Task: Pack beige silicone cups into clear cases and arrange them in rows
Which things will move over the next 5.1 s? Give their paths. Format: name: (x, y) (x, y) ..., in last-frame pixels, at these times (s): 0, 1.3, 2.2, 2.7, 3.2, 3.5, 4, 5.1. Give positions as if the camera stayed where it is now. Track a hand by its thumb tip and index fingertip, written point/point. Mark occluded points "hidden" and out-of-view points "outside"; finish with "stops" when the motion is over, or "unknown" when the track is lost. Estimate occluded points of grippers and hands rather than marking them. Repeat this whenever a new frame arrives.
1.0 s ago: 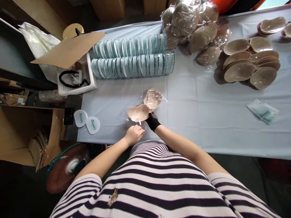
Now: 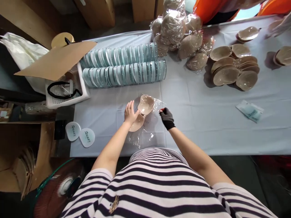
beige silicone cup pair in clear plastic bag: (142, 114) (147, 120) (146, 120) (145, 120) (141, 118) (143, 119) (118, 116) (101, 91)
left hand: (139, 111)/(134, 102) (117, 142)/(121, 136) (123, 137)/(122, 136) (120, 132)/(122, 132) (114, 126)/(117, 126) (107, 121)/(110, 123) (43, 106)/(63, 106) unknown
right hand: (159, 110)/(160, 111) (181, 127)/(180, 118) (169, 125)/(168, 124) (168, 120)/(167, 119) (165, 120)/(164, 118) (172, 110)/(171, 111) (203, 84)/(196, 84) (166, 71)/(155, 75)

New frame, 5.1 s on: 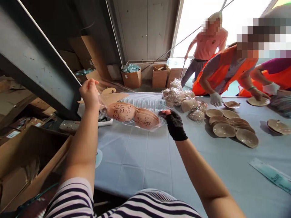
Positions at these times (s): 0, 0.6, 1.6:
beige silicone cup pair in clear plastic bag: (134, 115) (155, 128) (157, 154)
left hand: (92, 81)/(98, 86) (130, 126)/(131, 130) (133, 151)/(131, 146)
right hand: (166, 111)/(162, 112) (175, 130)/(176, 135) (180, 156)/(181, 154)

